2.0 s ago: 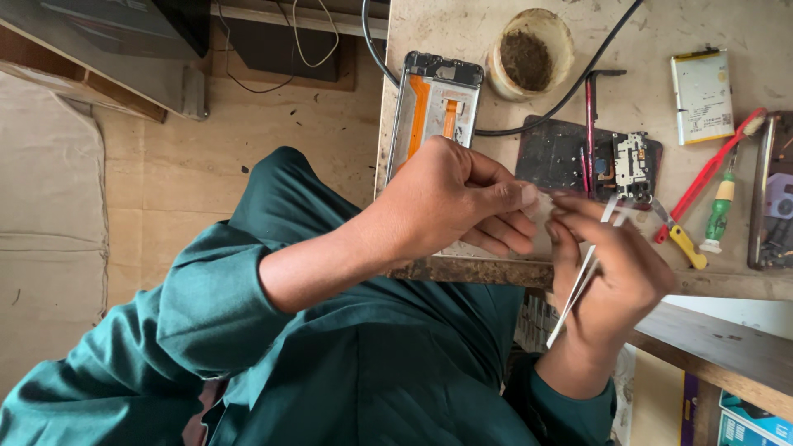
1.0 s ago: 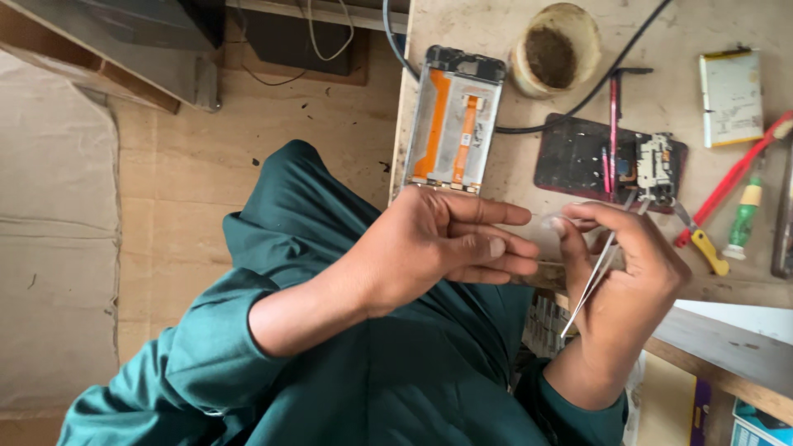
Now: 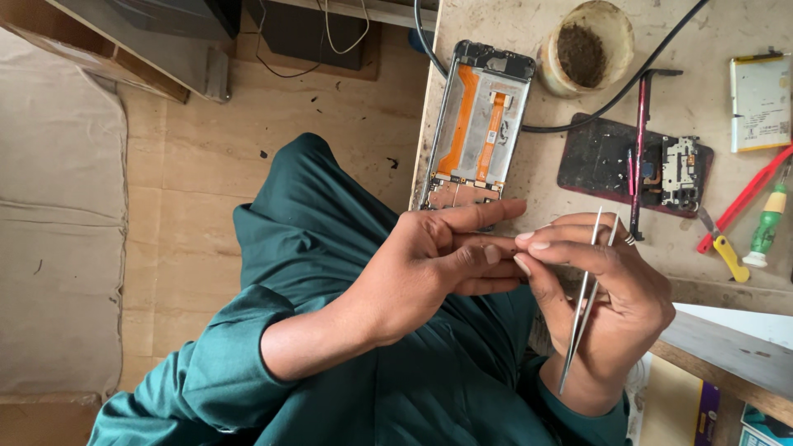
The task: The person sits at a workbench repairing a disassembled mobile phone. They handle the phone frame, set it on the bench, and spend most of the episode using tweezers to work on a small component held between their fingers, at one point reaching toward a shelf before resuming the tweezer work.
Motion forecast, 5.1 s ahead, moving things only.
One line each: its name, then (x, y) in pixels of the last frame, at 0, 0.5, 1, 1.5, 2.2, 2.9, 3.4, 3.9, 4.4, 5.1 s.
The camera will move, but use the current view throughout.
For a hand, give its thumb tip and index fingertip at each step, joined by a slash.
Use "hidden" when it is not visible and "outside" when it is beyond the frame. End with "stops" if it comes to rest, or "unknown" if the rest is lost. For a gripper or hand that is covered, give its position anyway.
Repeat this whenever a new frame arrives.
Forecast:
metal tweezers: (586, 297) (578, 296) (612, 310) (619, 316) (619, 314) (615, 331) (579, 339) (543, 315) (519, 288) (545, 274)
tiny phone component: hidden hidden hidden (532, 275) (528, 294) (523, 263) (529, 263) (493, 253) (457, 231) (456, 228)
left hand: (491, 246)/(519, 207) (492, 255)/(525, 203) (512, 269)/(526, 248) (516, 284)/(521, 270) (507, 302)/(514, 298) (505, 266)/(512, 266) (494, 255)/(506, 255) (473, 254)/(484, 255) (438, 238)/(447, 241) (435, 236)/(452, 233)
right hand: (516, 249)/(540, 240) (519, 248)/(535, 244) (537, 253)/(563, 259) (538, 274)/(568, 271) (537, 299)/(564, 287) (611, 316)/(608, 280) (568, 314)/(586, 295) (531, 297)/(542, 289) (508, 277)/(516, 258) (532, 266)/(541, 257)

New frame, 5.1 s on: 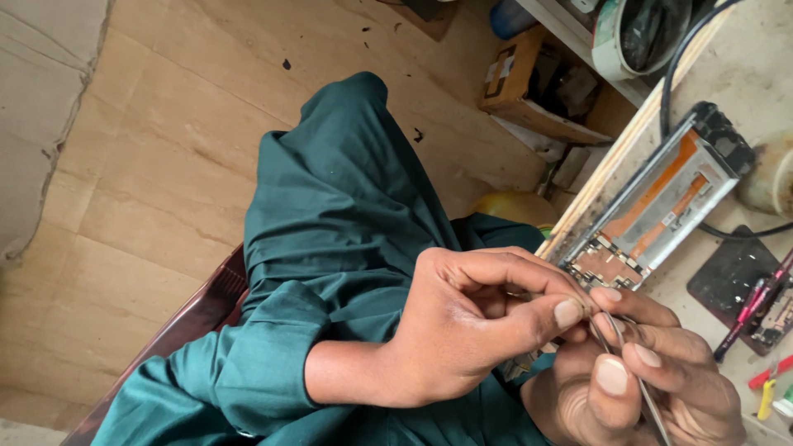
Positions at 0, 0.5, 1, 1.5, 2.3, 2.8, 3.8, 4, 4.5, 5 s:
metal tweezers: (634, 378) (637, 384) (633, 386) (636, 387) (625, 389) (623, 391) (619, 390) (617, 389) (604, 389) (601, 388)
right hand: (622, 364)/(635, 359) (630, 361)/(639, 354) (625, 364)/(630, 360) (629, 362)/(632, 359) (614, 374)/(629, 354) (613, 368)/(633, 357) (614, 364)/(630, 354) (607, 360)/(630, 353) (585, 354)/(625, 354) (592, 355)/(635, 355)

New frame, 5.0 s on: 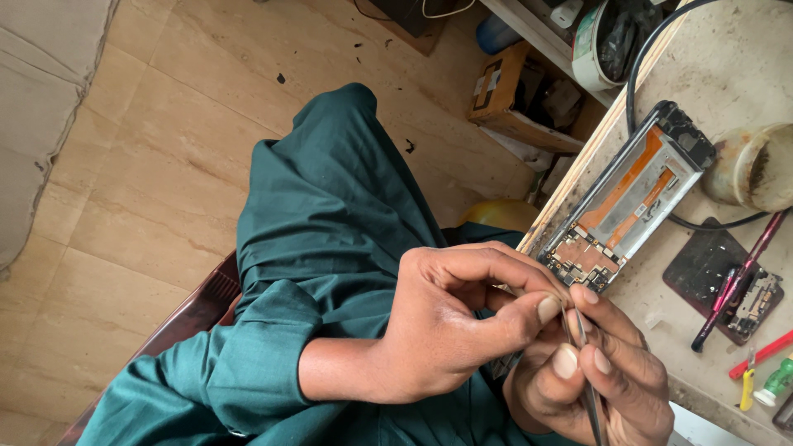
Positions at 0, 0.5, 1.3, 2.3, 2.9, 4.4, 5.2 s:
metal tweezers: (585, 375) (587, 375) (614, 379) (608, 383) (597, 383) (619, 382) (622, 382)
tiny phone component: (563, 304) (562, 304) (574, 317) (571, 320) (565, 317) (571, 322) (574, 322)
left hand: (540, 304)/(554, 296) (540, 305)/(550, 301) (546, 319)/(558, 315) (548, 323)/(559, 321) (539, 320)/(548, 320) (546, 325)/(555, 326) (547, 323)/(557, 325)
right hand: (576, 344)/(615, 342) (579, 342)/(603, 331) (612, 387)/(629, 349) (606, 384)/(626, 359) (577, 365)/(598, 358) (622, 380)/(641, 362) (625, 377)/(635, 361)

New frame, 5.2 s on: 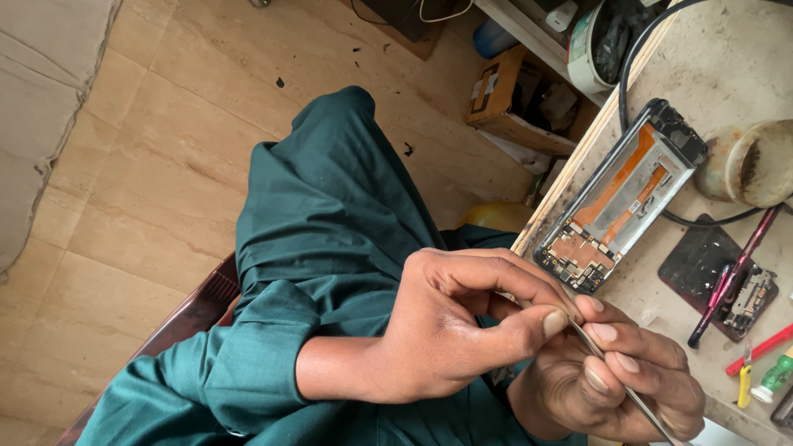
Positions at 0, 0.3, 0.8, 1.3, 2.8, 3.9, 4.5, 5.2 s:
metal tweezers: (619, 378) (616, 378) (603, 380) (599, 377) (608, 380) stops
right hand: (622, 372)/(632, 356) (614, 372)/(626, 356) (589, 359)/(609, 345) (587, 357)/(608, 343) (606, 366)/(629, 354) (612, 374)/(636, 366) (606, 373)/(631, 365) (608, 359)/(627, 353)

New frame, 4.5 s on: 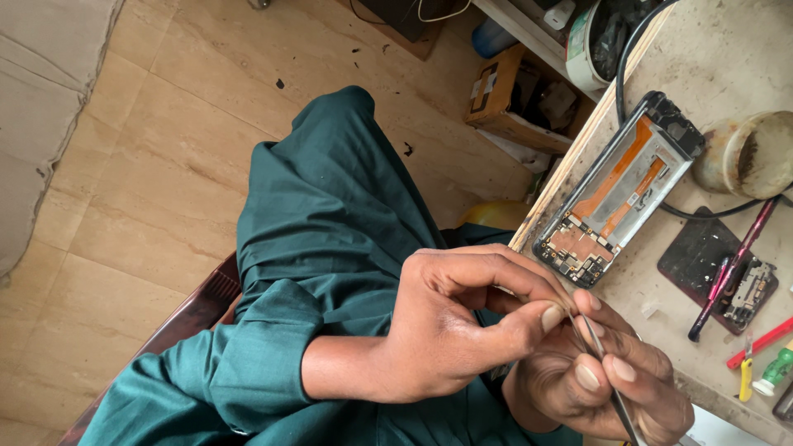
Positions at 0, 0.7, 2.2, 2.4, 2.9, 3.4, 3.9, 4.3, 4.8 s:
right hand: (606, 366)/(632, 358) (609, 353)/(627, 346) (603, 350)/(626, 341) (605, 359)/(630, 349) (623, 368)/(645, 350) (621, 365)/(642, 344) (615, 366)/(633, 346) (609, 370)/(633, 358) (596, 368)/(623, 363)

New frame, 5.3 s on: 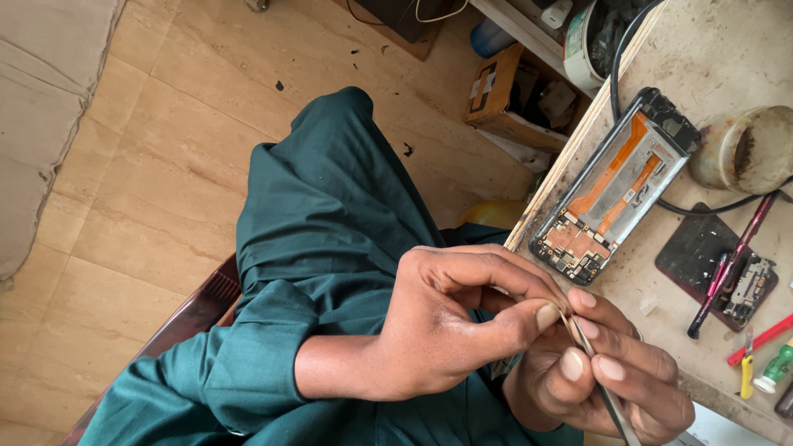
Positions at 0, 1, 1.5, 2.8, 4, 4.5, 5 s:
left hand: (537, 312)/(547, 310) (540, 314)/(548, 311) (540, 316)/(552, 311) (540, 312)/(549, 313) (540, 305)/(551, 300) (538, 288)/(551, 292) (536, 295)/(547, 298)
right hand: (591, 355)/(624, 355) (603, 362)/(633, 360) (610, 363)/(635, 357) (606, 360)/(630, 355) (603, 355)/(631, 354) (605, 350)/(630, 342) (596, 351)/(624, 342)

